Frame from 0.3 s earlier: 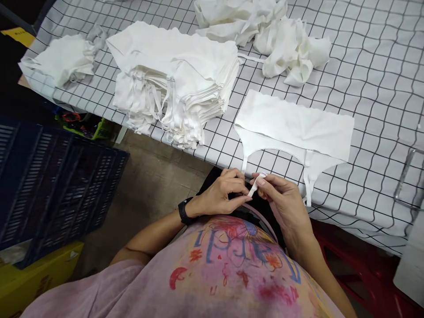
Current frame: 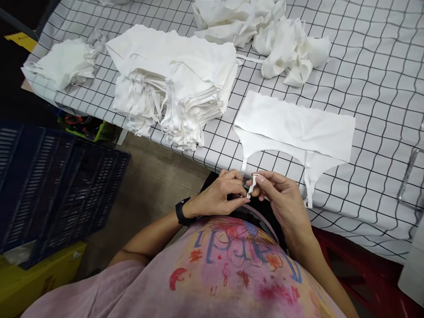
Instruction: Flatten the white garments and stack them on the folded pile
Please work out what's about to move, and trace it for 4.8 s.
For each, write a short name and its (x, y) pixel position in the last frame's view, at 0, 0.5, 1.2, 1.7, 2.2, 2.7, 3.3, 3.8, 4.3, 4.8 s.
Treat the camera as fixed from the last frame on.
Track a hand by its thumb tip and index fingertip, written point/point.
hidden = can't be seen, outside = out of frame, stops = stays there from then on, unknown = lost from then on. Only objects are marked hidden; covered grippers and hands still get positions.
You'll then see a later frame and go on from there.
white camisole bra with thin straps: (294, 136) (294, 133) (293, 130) (292, 130) (293, 129) (293, 131) (296, 131) (295, 128) (295, 126) (296, 124)
left hand: (249, 200)/(244, 203) (246, 196)/(241, 199) (242, 166)/(247, 156) (237, 165)/(246, 161) (239, 166)/(247, 160) (249, 138)/(258, 136) (264, 128)/(262, 132) (268, 129)/(263, 132) (267, 124)/(260, 134) (268, 126)/(263, 132)
right hand: (254, 177)/(252, 177) (253, 185)/(252, 179) (259, 178)/(258, 177) (258, 174)/(259, 173) (259, 171)/(258, 172) (268, 158)/(266, 165) (271, 135)/(270, 144) (269, 128)/(268, 139) (269, 132)/(272, 141) (271, 127)/(274, 138)

